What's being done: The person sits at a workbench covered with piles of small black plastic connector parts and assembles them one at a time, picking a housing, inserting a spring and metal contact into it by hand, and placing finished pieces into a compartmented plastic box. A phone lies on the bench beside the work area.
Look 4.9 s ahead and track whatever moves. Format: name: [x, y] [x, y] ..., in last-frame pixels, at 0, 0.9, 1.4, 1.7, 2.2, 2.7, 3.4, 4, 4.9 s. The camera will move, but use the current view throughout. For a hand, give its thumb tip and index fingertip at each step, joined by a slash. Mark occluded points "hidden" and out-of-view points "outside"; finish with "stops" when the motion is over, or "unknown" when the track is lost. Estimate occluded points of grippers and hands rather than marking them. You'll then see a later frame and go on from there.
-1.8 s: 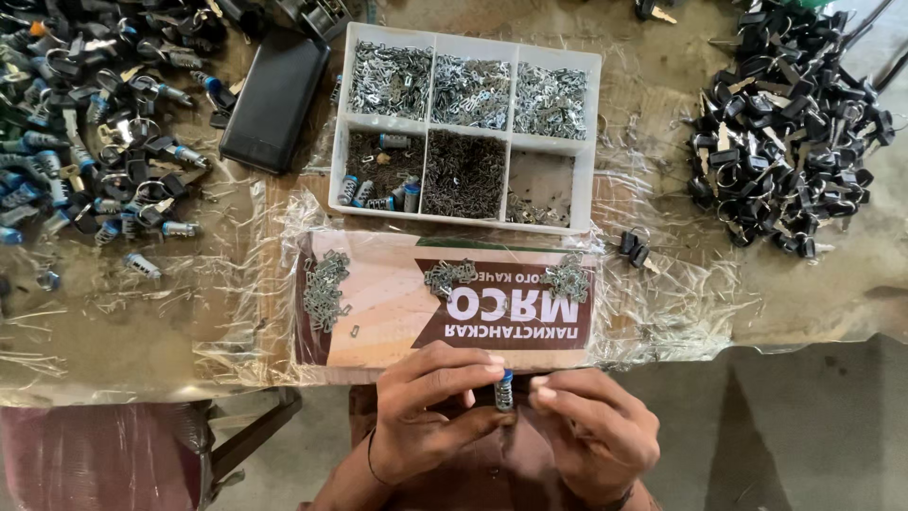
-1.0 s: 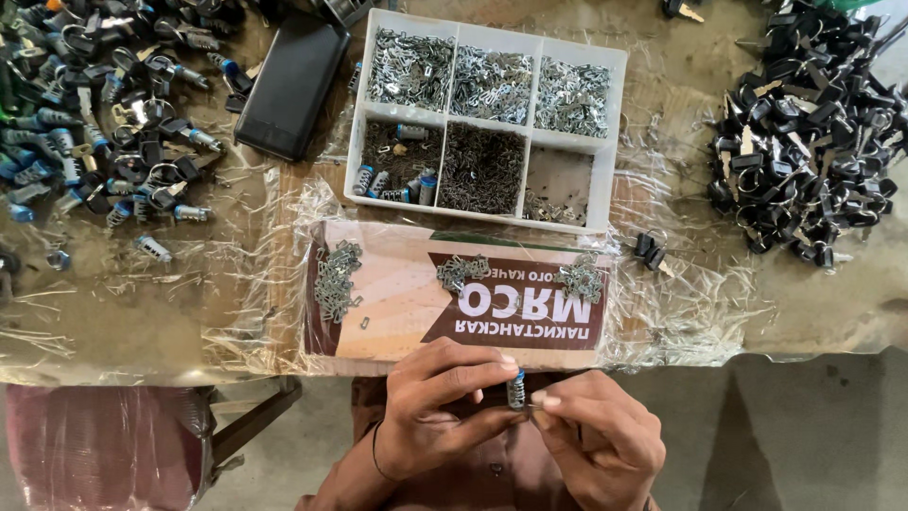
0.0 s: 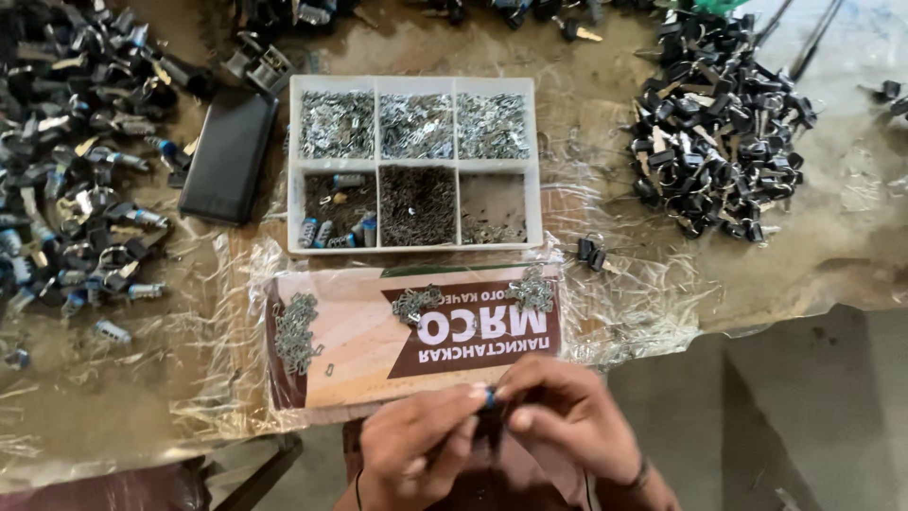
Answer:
metal lock cylinder with blue cap: [490, 399] [473, 383] [474, 397] [458, 387] hidden hidden hidden hidden hidden
black-headed keys on a ring: [590, 254] [537, 378] [508, 396] [485, 393] hidden hidden hidden hidden hidden
black-headed keys on a ring: hidden hidden hidden hidden hidden hidden [725, 58] [628, 247] [628, 244]
left hand: [466, 417]/[476, 392] [467, 390]/[465, 374] [471, 408]/[467, 396] [463, 397]/[438, 376] [417, 381]/[388, 353] [391, 362]/[366, 333] [426, 363]/[397, 338] [459, 347]/[433, 319] [368, 234]/[362, 214]
right hand: [514, 400]/[516, 373] [542, 377]/[542, 360] [492, 397]/[492, 383] [486, 394]/[481, 372] [577, 198]/[537, 185] [626, 154]/[652, 116] [686, 38]/[683, 29] [592, 242]/[610, 230] [605, 238]/[617, 223]

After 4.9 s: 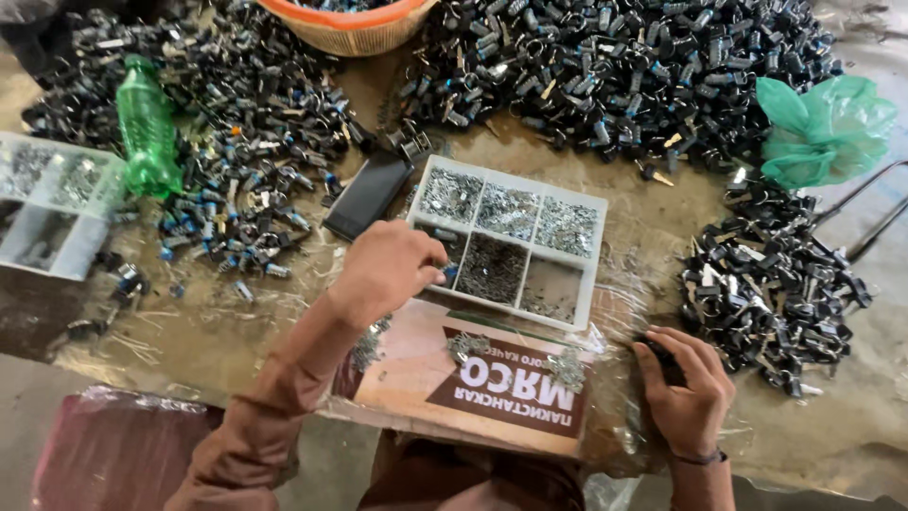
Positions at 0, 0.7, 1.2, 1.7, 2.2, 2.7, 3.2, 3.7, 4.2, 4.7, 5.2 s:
black-headed keys on a ring: [661, 356] [645, 345] stops
metal lock cylinder with blue cap: [447, 273] [481, 342] [507, 343] [479, 272] [482, 281] [482, 281] [486, 278] [477, 279] stops
left hand: [442, 276]/[442, 260] [473, 351]/[479, 314] [499, 342]/[501, 304] [476, 281]/[472, 241] [480, 292]/[473, 250] [480, 292]/[475, 253] [486, 284]/[482, 249] [477, 286]/[472, 252] [475, 286]/[472, 251] [476, 289]/[471, 252] [481, 283]/[479, 254]
right hand: [641, 345]/[655, 334] [502, 358]/[502, 342] [501, 353]/[515, 337] [491, 261]/[495, 249] [503, 282]/[503, 285] [505, 285]/[503, 288] [513, 283]/[515, 279] [502, 282]/[499, 288] stops

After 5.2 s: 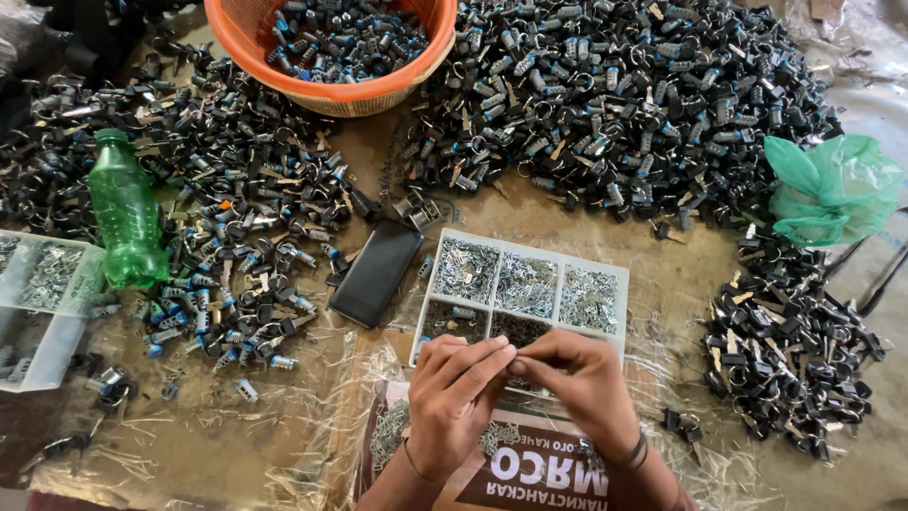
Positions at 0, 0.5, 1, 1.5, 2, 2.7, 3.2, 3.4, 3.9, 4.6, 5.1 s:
right hand: [522, 364]/[520, 359] [535, 340]/[540, 331] [522, 359]/[522, 361] [521, 370]/[521, 359] [525, 365]/[524, 360] [534, 355]/[534, 349] [528, 347]/[535, 335] [531, 340]/[538, 334] [531, 345]/[538, 333] [521, 371]/[521, 361] [538, 369]/[535, 358]

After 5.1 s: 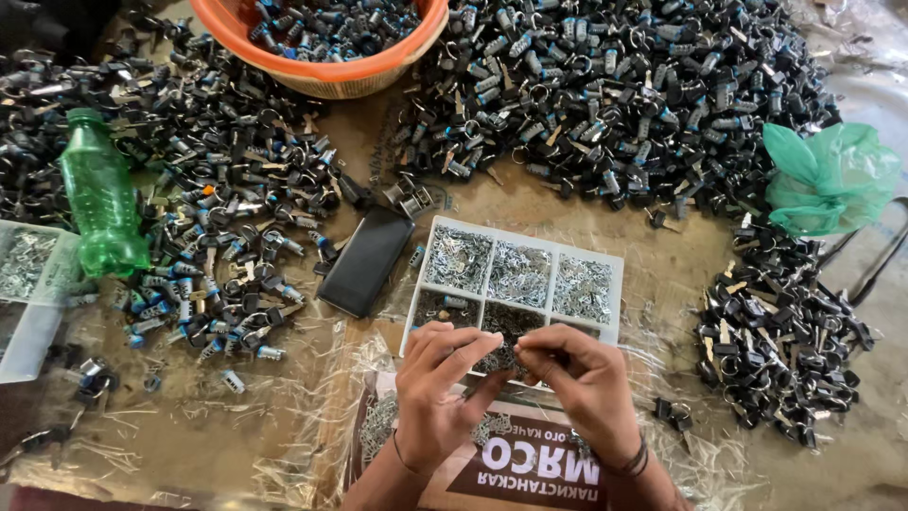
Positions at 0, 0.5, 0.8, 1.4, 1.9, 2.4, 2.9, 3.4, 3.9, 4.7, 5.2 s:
right hand: [531, 359]/[528, 348] [522, 365]/[529, 346] [528, 339]/[538, 317] [525, 334]/[529, 326] [514, 361]/[512, 347] [511, 356]/[518, 348] [525, 327]/[529, 319] [511, 362]/[512, 347] stops

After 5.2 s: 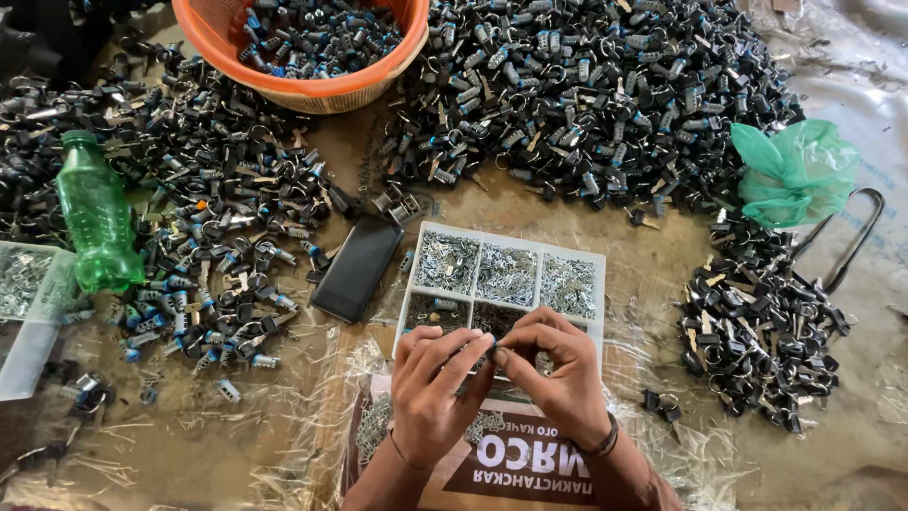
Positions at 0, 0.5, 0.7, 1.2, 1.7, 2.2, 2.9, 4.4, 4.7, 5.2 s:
metal lock cylinder with blue cap: [482, 356] [477, 355] [473, 366] [374, 378] [365, 487] [367, 481] [397, 481] outside outside outside
left hand: [489, 359]/[485, 336] [486, 364]/[475, 346] [484, 380]/[472, 353] [396, 401]/[348, 362] [381, 505]/[337, 470] [379, 501]/[349, 465] [406, 500]/[375, 460] outside/[478, 492] outside/[488, 501] outside/[506, 508]
right hand: [500, 356]/[503, 348] [485, 368]/[492, 350] [478, 378]/[482, 349] outside/[478, 484] outside/[413, 478] [393, 507]/[395, 455] [404, 505]/[396, 472] outside outside outside

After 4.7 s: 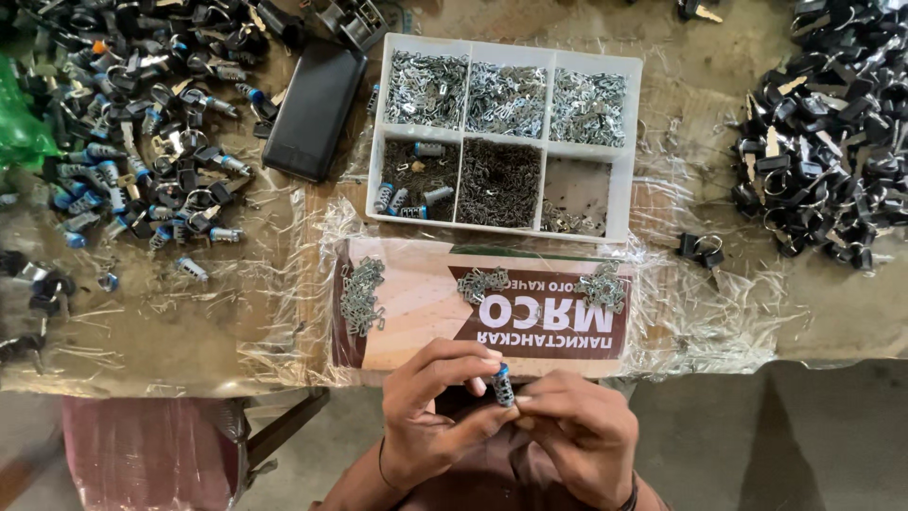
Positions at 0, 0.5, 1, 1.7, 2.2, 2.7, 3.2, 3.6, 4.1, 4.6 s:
metal lock cylinder with blue cap: [502, 386] [519, 392] [528, 404] [503, 386] [475, 372] [474, 370] [517, 387] [538, 393] [543, 396] [531, 384]
left hand: [510, 408]/[492, 366] [521, 414]/[511, 372] [528, 428]/[524, 381] [506, 406]/[497, 362] [482, 393]/[468, 349] [481, 389]/[464, 349] [519, 405]/[510, 362] [538, 409]/[534, 365] [542, 415]/[542, 371] [530, 404]/[528, 362]
right hand: [522, 414]/[526, 397] [567, 389]/[573, 379] [545, 402]/[561, 393] [513, 365]/[523, 337] [495, 380]/[504, 342] [492, 380]/[512, 308] [548, 404]/[551, 392] [556, 402]/[566, 398] [547, 395]/[549, 380] [538, 364]/[582, 309]

